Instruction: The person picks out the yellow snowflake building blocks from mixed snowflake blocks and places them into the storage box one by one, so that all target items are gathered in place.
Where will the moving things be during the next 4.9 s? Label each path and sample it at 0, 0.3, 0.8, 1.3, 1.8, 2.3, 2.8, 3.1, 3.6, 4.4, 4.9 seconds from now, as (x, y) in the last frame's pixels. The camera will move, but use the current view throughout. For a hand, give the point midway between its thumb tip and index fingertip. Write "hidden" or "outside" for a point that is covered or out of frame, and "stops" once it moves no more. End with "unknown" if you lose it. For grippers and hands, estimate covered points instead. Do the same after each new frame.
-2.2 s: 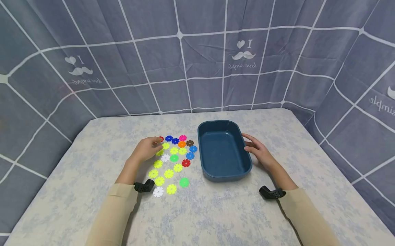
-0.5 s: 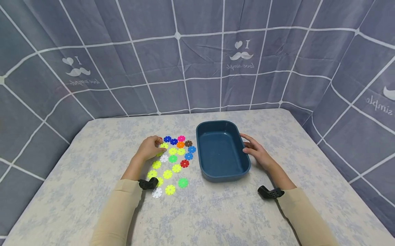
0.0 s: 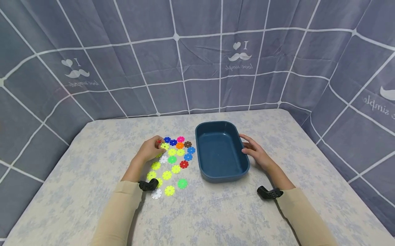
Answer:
yellow snowflake block: (165, 146) (165, 146) (165, 143) (168, 140) (174, 137) (180, 134) (186, 130) (189, 129) (197, 129) (203, 128) (210, 127)
left hand: (162, 147) (162, 146) (162, 144) (166, 140) (172, 138) (178, 134) (184, 131) (188, 129) (195, 130) (202, 128) (208, 127)

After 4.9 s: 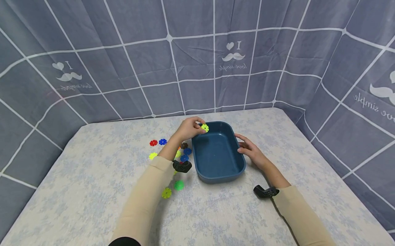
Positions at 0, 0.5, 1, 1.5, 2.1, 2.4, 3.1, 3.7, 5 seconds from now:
yellow snowflake block: (205, 128) (213, 127) (220, 129) (222, 130) (220, 135) (220, 138) stops
left hand: (203, 127) (212, 127) (219, 129) (221, 130) (219, 135) (219, 138) (219, 140) (218, 140) (212, 128)

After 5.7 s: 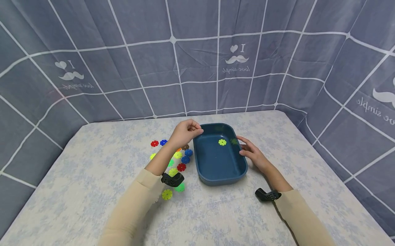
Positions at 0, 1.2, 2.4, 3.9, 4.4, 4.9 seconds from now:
left hand: (199, 130) (163, 143) (149, 156) stops

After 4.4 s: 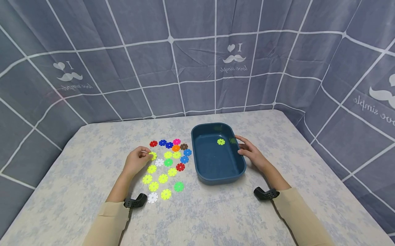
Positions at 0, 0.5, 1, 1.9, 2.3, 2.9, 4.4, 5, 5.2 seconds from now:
yellow snowflake block: (152, 156) (153, 155) (154, 149) (169, 138) (177, 136) (186, 134) (209, 131) (218, 131) (220, 130)
left hand: (148, 154) (148, 153) (150, 147) (165, 137) (173, 134) (182, 133) (205, 129) (214, 129) (216, 128)

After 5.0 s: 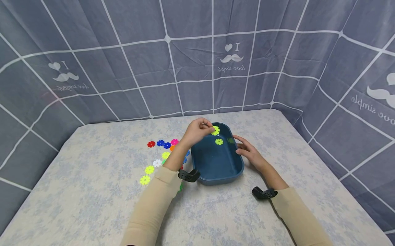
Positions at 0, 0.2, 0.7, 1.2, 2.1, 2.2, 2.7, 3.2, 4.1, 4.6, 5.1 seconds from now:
yellow snowflake block: (215, 131) (217, 130) (222, 131) (223, 138) (221, 149) stops
left hand: (211, 128) (213, 128) (218, 129) (220, 136) (218, 146) (218, 147) (219, 147) (218, 147) (216, 145) (219, 139) (214, 134)

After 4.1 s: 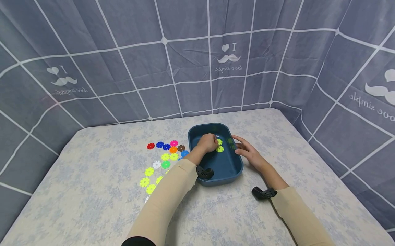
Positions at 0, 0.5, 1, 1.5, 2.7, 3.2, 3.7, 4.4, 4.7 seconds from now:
left hand: (215, 145) (218, 140) (213, 134) (207, 133) (181, 143) (174, 150) (165, 152) (162, 155) (164, 156)

